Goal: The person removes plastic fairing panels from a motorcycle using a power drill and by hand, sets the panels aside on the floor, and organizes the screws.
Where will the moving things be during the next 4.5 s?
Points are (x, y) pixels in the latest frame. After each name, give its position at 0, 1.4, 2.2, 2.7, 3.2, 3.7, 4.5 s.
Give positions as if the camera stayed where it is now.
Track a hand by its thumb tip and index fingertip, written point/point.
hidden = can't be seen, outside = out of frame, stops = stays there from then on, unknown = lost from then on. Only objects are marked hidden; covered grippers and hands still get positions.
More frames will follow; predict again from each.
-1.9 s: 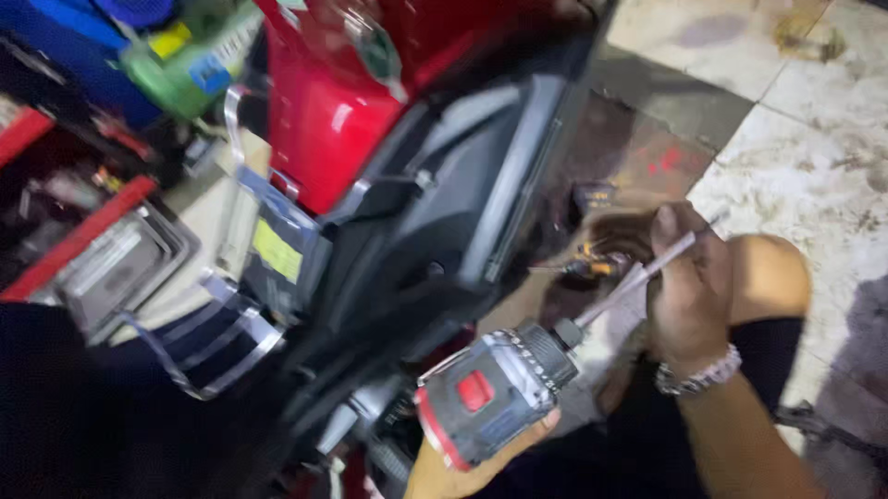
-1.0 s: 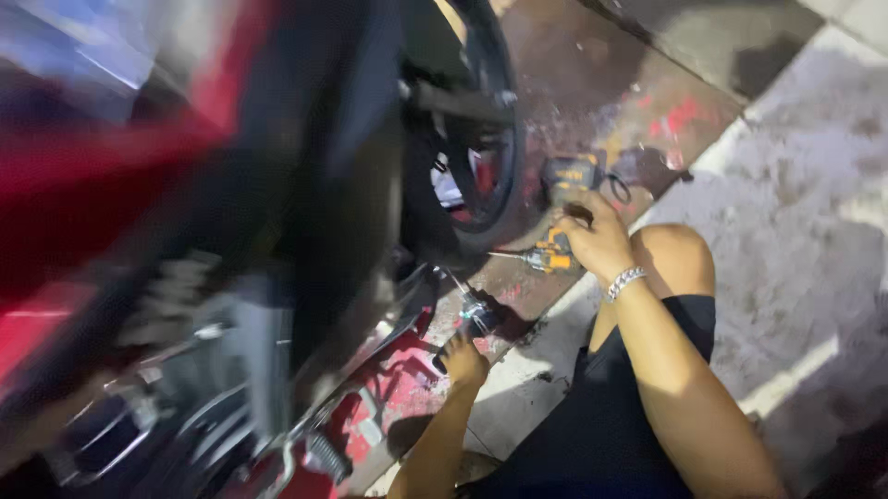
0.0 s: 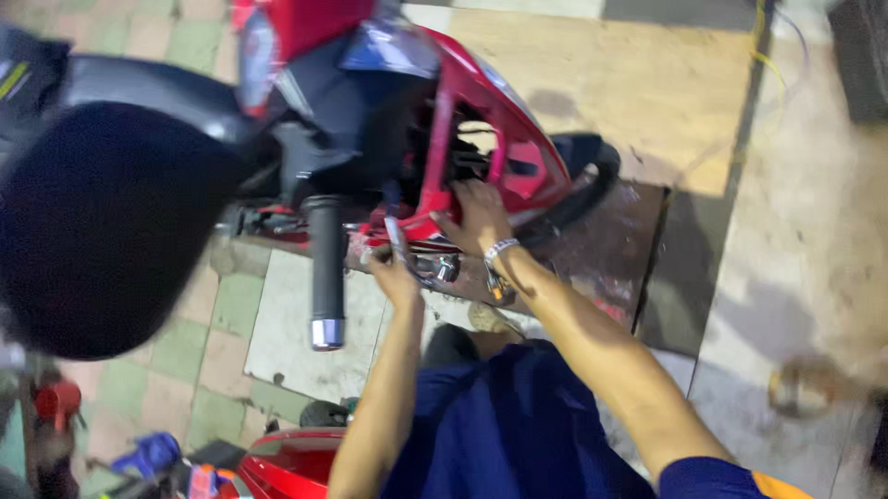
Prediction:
red and black front fairing panel: (493, 146) (564, 166) (576, 153) (583, 148) stops
left hand: (401, 237)/(393, 246) (516, 255)/(504, 267) (530, 201)/(516, 215) (480, 145)/(488, 147) (475, 128)/(482, 137) (474, 125)/(484, 130) (490, 126)/(497, 145)
right hand: (437, 220)/(459, 186) (567, 246)/(576, 227) (501, 107)/(499, 99) (498, 123)/(498, 134) (495, 125)/(498, 123) (490, 115)/(498, 119) (522, 105)/(526, 115)

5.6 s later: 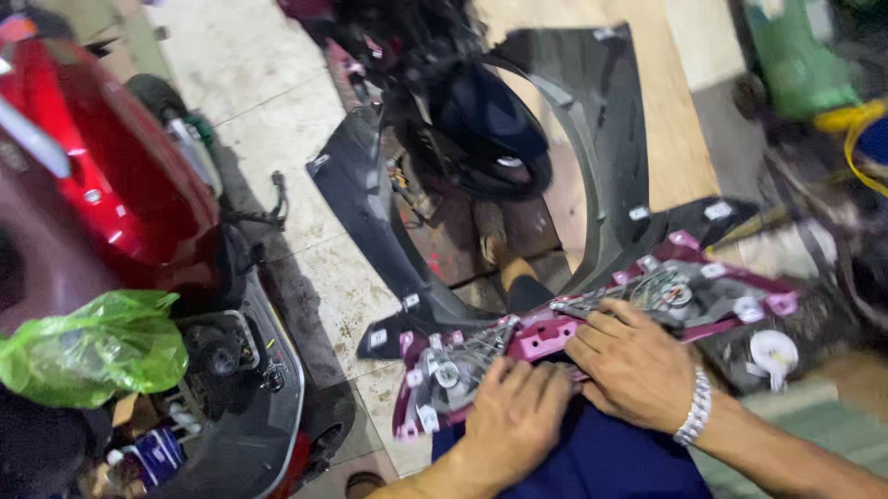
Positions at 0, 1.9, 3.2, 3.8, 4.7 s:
red and black front fairing panel: (562, 333) (398, 420) (319, 394) hidden hidden
left hand: (558, 400)/(561, 376) (451, 437)/(441, 436) (336, 254)/(339, 249) (314, 67)/(310, 31) (311, 53)/(314, 23)
right hand: (582, 390)/(569, 347) (442, 400)/(430, 367) (393, 215)/(401, 202) (347, 88)/(355, 69) (331, 69)/(339, 63)

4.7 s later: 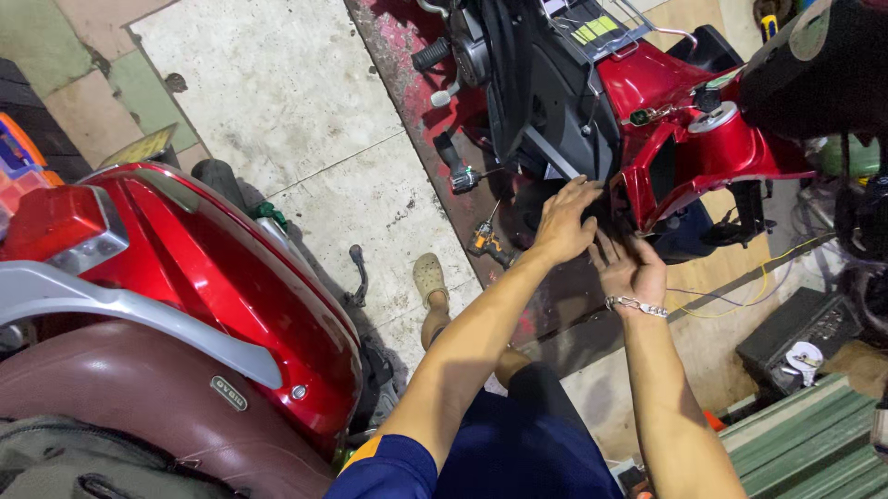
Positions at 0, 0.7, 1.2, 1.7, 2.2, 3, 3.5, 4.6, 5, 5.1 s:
long thin screwdriver: hidden hidden hidden hidden hidden (129, 50) outside (478, 141) (495, 149) (501, 138)
left hand: (590, 219)/(598, 188) (558, 166)/(554, 167) (443, 200)/(448, 207) (348, 219)/(351, 228) (300, 149)/(303, 150) (129, 139)/(118, 145) (196, 76)/(199, 82) (494, 13)/(496, 20) (652, 12)/(652, 18) (677, 13)/(676, 20)
right hand: (627, 243)/(618, 227) (641, 220)/(617, 200) (565, 235)/(542, 224) (414, 188)/(405, 197) (330, 125)/(326, 135) (129, 52)/(128, 56) outside (469, 125)/(467, 122) (491, 133)/(490, 129) (496, 120)/(497, 124)

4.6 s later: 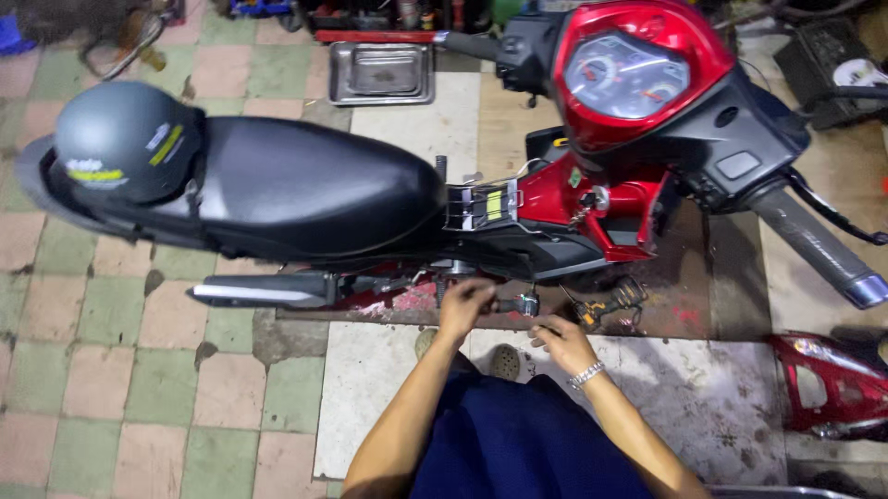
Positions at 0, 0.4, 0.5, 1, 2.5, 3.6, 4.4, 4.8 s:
long thin screwdriver: (547, 328) (557, 320) (553, 314) (525, 313) (663, 373) (650, 255) (665, 251) (650, 248)
small yellow-handled tool: (561, 141) (561, 141) (561, 141) hidden (659, 382) (647, 275) hidden hidden
left hand: (487, 291)/(488, 289) (525, 196)/(527, 195) (532, 181)/(534, 181) (596, 172)/(587, 162) (660, 389)/(654, 368) (516, 303)/(512, 301) (442, 289)/(447, 283) (451, 286)/(456, 282)
right hand: (535, 330)/(530, 327) (546, 319)/(541, 314) (542, 313)/(540, 309) (517, 303)/(518, 304) (652, 373)/(636, 370) (635, 260)/(654, 260) (616, 268)/(669, 265) (612, 268)/(666, 261)

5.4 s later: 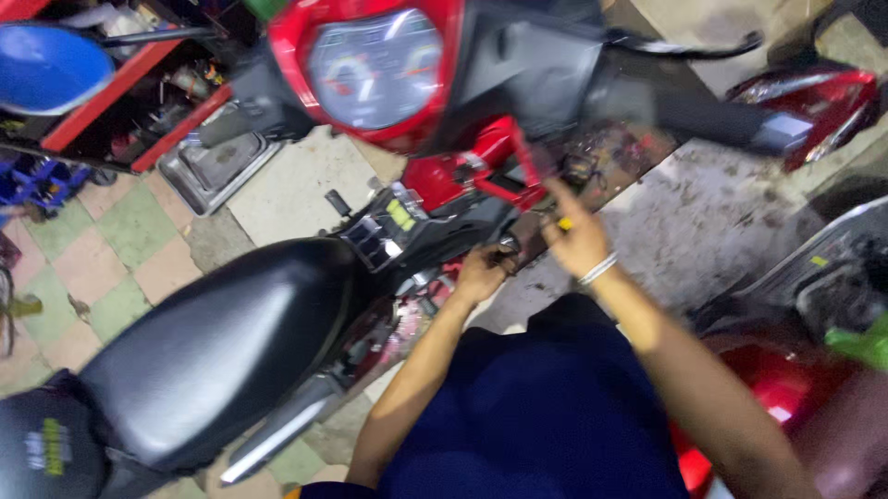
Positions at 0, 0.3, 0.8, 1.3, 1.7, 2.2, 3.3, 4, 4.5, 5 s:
long thin screwdriver: (591, 170) (607, 171) (632, 171) (605, 145) (614, 147) (624, 149) (616, 173) hidden hidden hidden
small yellow-handled tool: (565, 223) hidden hidden hidden hidden hidden hidden hidden hidden (640, 188)
left hand: (510, 265)/(510, 257) (588, 250)/(587, 242) (625, 164)/(603, 166) (550, 126)/(520, 157) (519, 129)/(495, 161) (510, 146)/(489, 172) (625, 156)/(629, 165) (565, 234)/(565, 228) (560, 236)/(564, 234) (643, 175)/(636, 186)
right hand: (545, 221)/(552, 178) (601, 262)/(602, 255) (637, 174)/(621, 170) (622, 138)/(604, 145) (634, 147)/(620, 160) (643, 148)/(633, 162) (645, 171)/(640, 172) (584, 200)/(564, 193) (571, 214)/(557, 208) (631, 181)/(629, 191)

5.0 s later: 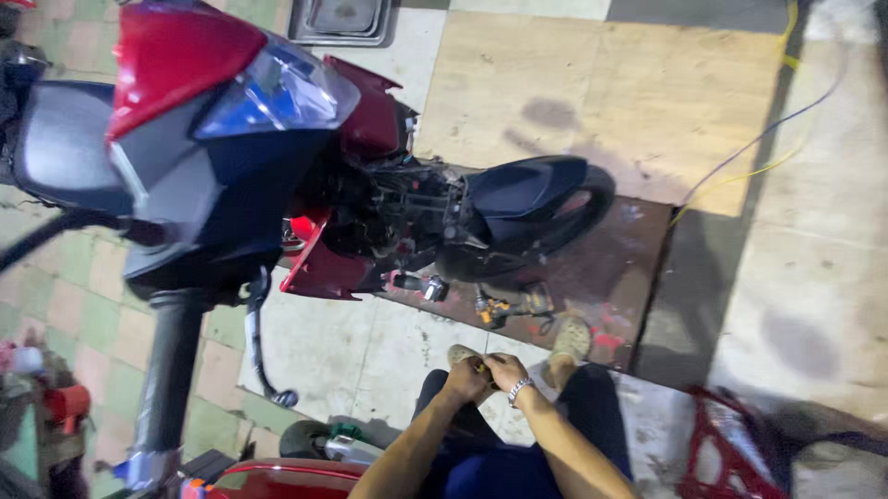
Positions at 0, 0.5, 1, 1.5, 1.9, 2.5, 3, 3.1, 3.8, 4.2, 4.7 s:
red and grey cordless drill: (427, 287) (427, 287) (427, 287) (427, 287) (427, 287) (427, 287) (427, 287) (427, 287) (438, 297) (435, 355) (352, 361)
small yellow-handled tool: (481, 366) (447, 372) (277, 371) (170, 221) (202, 160) hidden hidden hidden hidden hidden hidden
left hand: (491, 361)/(486, 362) (452, 384)/(452, 385) (280, 367)/(290, 368) (162, 222)/(178, 213) (193, 161)/(211, 154) (318, 214)/(324, 196) (236, 372)/(241, 368) (270, 351)/(273, 346) (348, 316)/(352, 312) (379, 319)/(387, 316) (327, 308)/(327, 297)
right hand: (481, 354)/(478, 358) (484, 335)/(479, 343) (390, 341)/(386, 347) (385, 349)/(378, 351) (294, 380)/(301, 378) (288, 410)/(306, 413) (318, 385)/(323, 384) (343, 353)/(347, 351) (424, 286)/(422, 287) (406, 353)/(425, 357) (345, 336)/(357, 331)

